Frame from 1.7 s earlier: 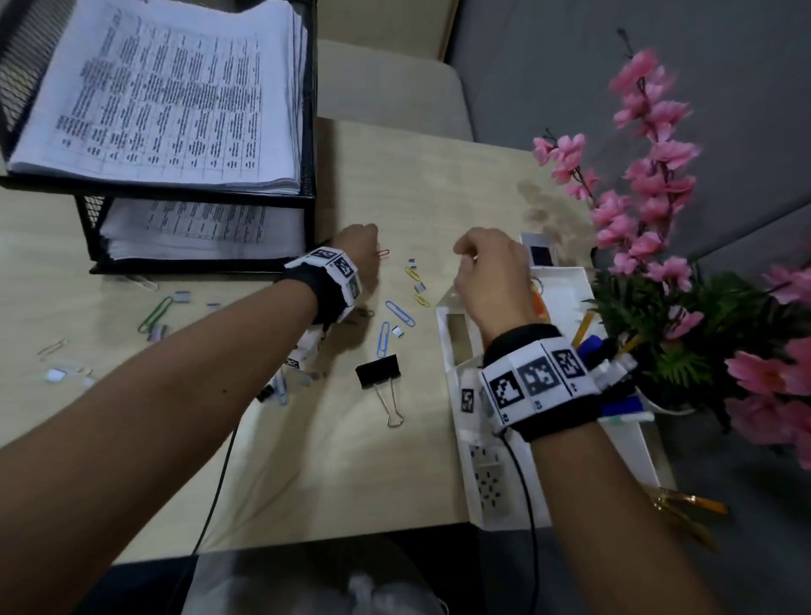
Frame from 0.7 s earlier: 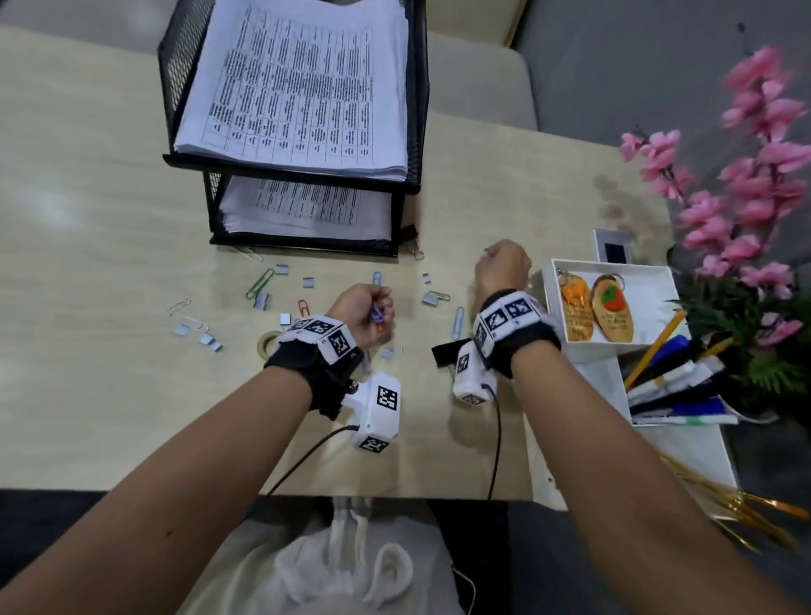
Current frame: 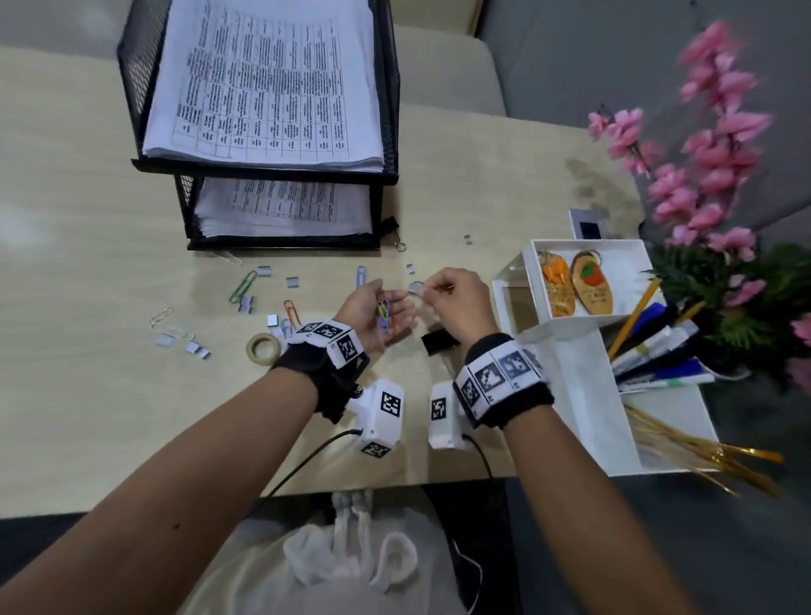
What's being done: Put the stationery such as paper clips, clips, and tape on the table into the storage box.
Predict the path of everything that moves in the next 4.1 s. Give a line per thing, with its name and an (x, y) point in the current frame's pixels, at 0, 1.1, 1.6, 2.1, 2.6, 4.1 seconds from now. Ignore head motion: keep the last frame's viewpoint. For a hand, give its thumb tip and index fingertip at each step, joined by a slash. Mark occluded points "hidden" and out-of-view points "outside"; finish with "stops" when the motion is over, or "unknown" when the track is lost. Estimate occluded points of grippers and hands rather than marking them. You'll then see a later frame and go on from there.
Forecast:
bunch of coloured paper clips: (384, 316) (359, 315) (346, 307) (276, 301) (284, 309) (271, 317)
left hand: (379, 282)/(400, 296) (359, 293)/(376, 298) (342, 279)/(356, 288) (277, 278)/(281, 279) (278, 278)/(296, 287) (246, 287)/(246, 286)
right hand: (428, 289)/(423, 291) (451, 302)/(450, 301) (435, 272)/(418, 270) (397, 274)/(389, 268) (345, 282)/(343, 284) (373, 351)/(365, 347)

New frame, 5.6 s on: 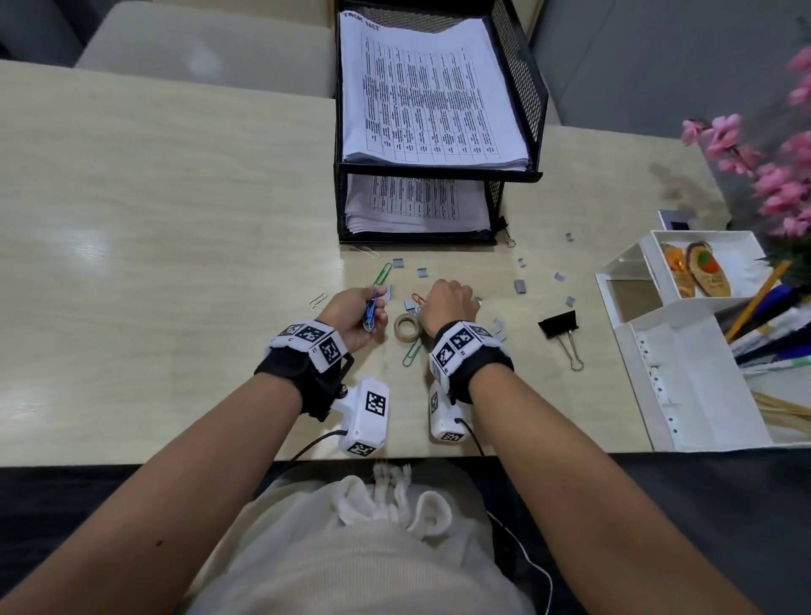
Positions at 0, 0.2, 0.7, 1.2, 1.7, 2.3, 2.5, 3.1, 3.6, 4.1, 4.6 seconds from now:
bunch of coloured paper clips: (370, 314) (396, 305) (659, 385) (676, 428) stops
red paper clip: (417, 299) (441, 289) (688, 408) hidden hidden hidden hidden hidden hidden hidden hidden
green paper clip: (383, 274) (383, 274) (383, 274) (383, 274) (383, 274) (383, 274) (383, 274) (383, 274) (379, 279) (363, 269) (276, 304)
green paper clip: (412, 354) (412, 354) (412, 354) (412, 354) (412, 354) (412, 354) (412, 354) (410, 352) (378, 282) (361, 268) (274, 304)
bunch of blue paper clips: hidden (424, 324) (424, 324) (424, 324) (424, 324) hidden hidden hidden (297, 325) (306, 304) (277, 305)
left hand: (372, 291)/(383, 291) (404, 281)/(410, 283) (667, 356)/(687, 362) (698, 361)/(720, 394) (626, 343)/(646, 351) (336, 308)/(346, 305) (331, 311)/(338, 307) (347, 309)/(352, 306) (298, 304)/(306, 302) (295, 280)/(313, 283) (269, 287)/(273, 283)
right hand: (430, 301)/(437, 294) (457, 299)/(453, 293) (711, 415)/(690, 400) (738, 425)/(718, 409) (689, 384)/(677, 370) (427, 314)/(434, 315) (431, 318)/(431, 317) (419, 348)/(406, 347) (394, 276)/(373, 266) (370, 274)/(364, 274) (383, 277)/(373, 276)

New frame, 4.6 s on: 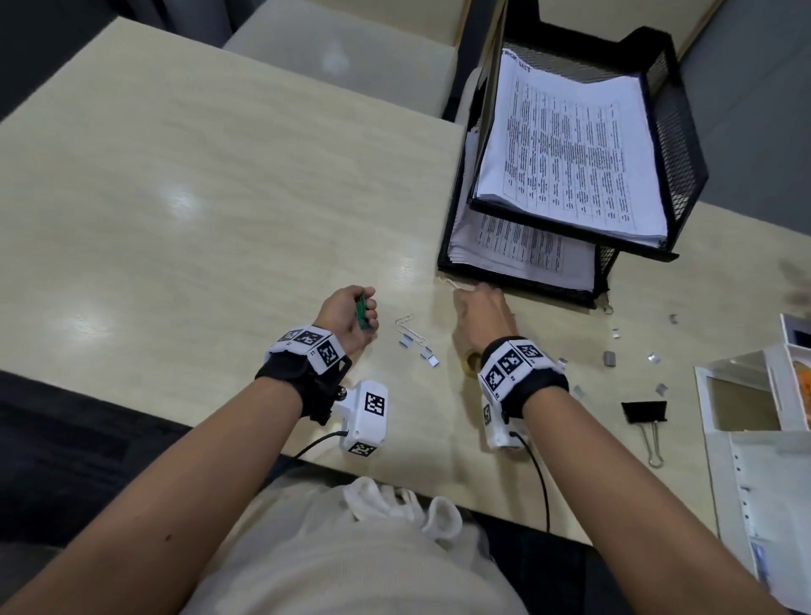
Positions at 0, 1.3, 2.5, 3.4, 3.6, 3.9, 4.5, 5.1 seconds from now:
large black binder clip: (645, 413) (645, 413) (645, 413) (633, 412) (682, 420) outside (810, 483) (805, 481)
small black binder clip: (556, 404) (556, 404) (556, 404) (631, 425) (650, 431) (680, 439) (732, 456) (786, 526)
bunch of blue paper clips: (362, 312) (355, 329) hidden (777, 573) stops
left hand: (362, 295)/(369, 294) (346, 262)/(352, 309) outside (551, 400)/(539, 381) (575, 398)/(560, 392) (672, 432)/(673, 424) (709, 444)/(713, 451) (681, 370)/(693, 384)
right hand: (472, 313)/(461, 308) (425, 336)/(415, 332) outside/(804, 570) (638, 441)/(645, 441) (714, 462)/(709, 462) outside outside (810, 513)/outside

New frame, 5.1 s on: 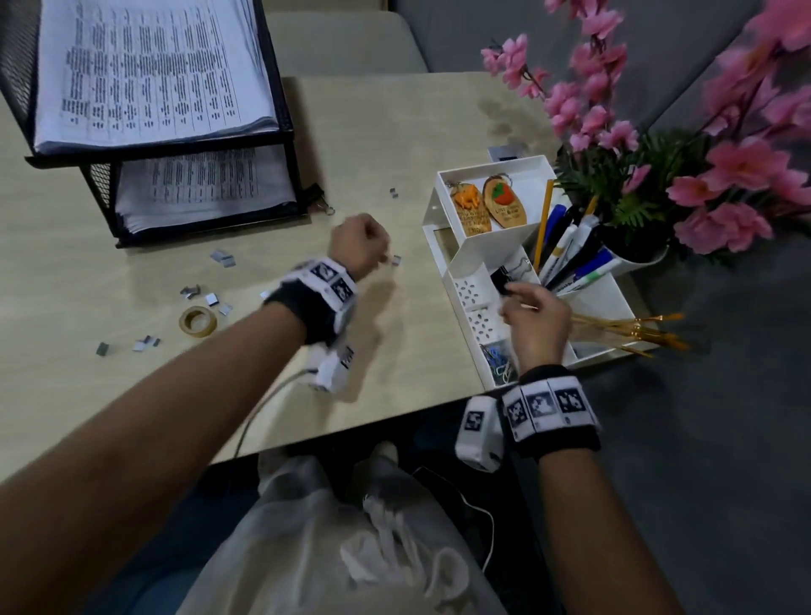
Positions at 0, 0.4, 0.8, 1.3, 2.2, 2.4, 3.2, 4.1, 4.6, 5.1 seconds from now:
medium black binder clip: (314, 195) (332, 205) (350, 216) (476, 290) (529, 333) stops
small black binder clip: (495, 322) (536, 343) hidden hidden hidden hidden hidden hidden hidden hidden
bunch of silver staple strips: hidden hidden hidden hidden (297, 267) (273, 278) (275, 270) (258, 295) (222, 306) (155, 289)
left hand: (379, 237)/(388, 243) (335, 201)/(328, 190) (352, 228)/(348, 211) (422, 278)/(412, 264) (294, 251)/(299, 256) (274, 262)/(281, 264) (272, 251)/(275, 253) (255, 272)/(264, 276) (219, 285)/(238, 286) (161, 272)/(158, 277)
right hand: (506, 303)/(504, 286) (555, 330)/(542, 312) (493, 291)/(484, 280) (505, 269)/(498, 264) (406, 259)/(394, 256) (395, 230)/(386, 228) (384, 186)/(382, 177) (301, 259)/(282, 254) (298, 298)/(287, 295) (275, 286)/(270, 298)

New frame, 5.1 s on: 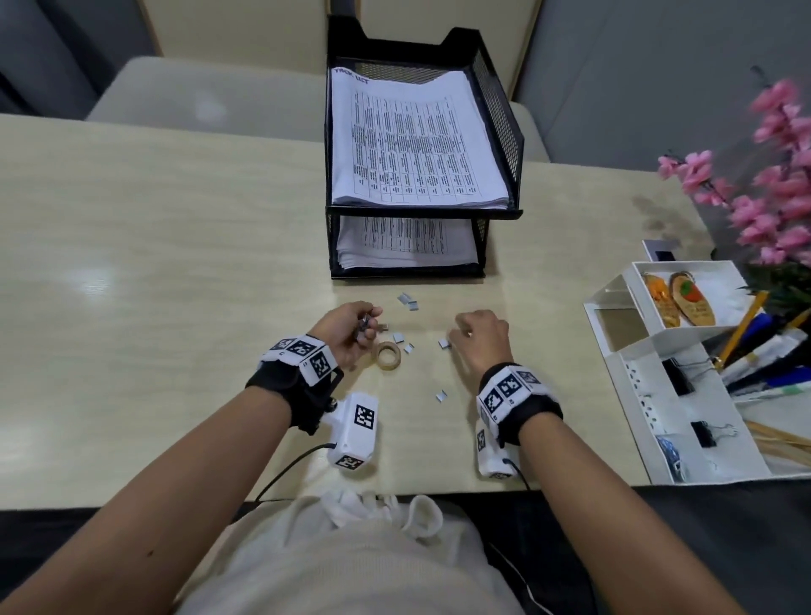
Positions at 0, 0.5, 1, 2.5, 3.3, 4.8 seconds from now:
bunch of silver staple strips: (365, 322) (386, 342) (357, 328) (343, 331) (317, 337) (280, 368)
left hand: (369, 308)/(375, 313) (391, 316)/(408, 328) (365, 316)/(368, 319) (339, 309)/(360, 317) (316, 313)/(330, 320) (277, 345)/(281, 350)
right hand: (456, 337)/(457, 348) (423, 332)/(419, 320) (450, 380)/(437, 380) (368, 320)/(363, 316) (383, 323)/(377, 322) (351, 366)/(341, 371)

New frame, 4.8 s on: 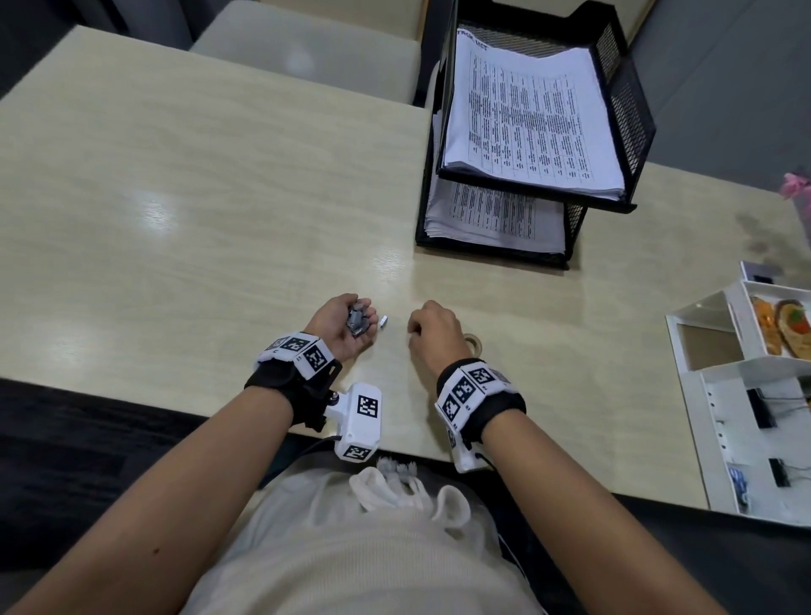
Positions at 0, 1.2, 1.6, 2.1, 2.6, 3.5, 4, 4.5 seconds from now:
small roll of tape: (471, 345) (471, 345) (553, 358) (644, 372) (724, 385) (673, 380) stops
bunch of silver staple strips: (359, 321) (342, 331) (375, 331) (415, 320) (571, 369) hidden hidden (678, 421)
left hand: (357, 298)/(365, 303) (338, 312)/(351, 321) (377, 314)/(392, 321) (437, 306)/(438, 314) (622, 358)/(633, 369) unknown
right hand: (424, 332)/(412, 335) (397, 327)/(387, 324) (418, 329)/(412, 320) (483, 363)/(471, 350) (724, 389)/(729, 388) unknown

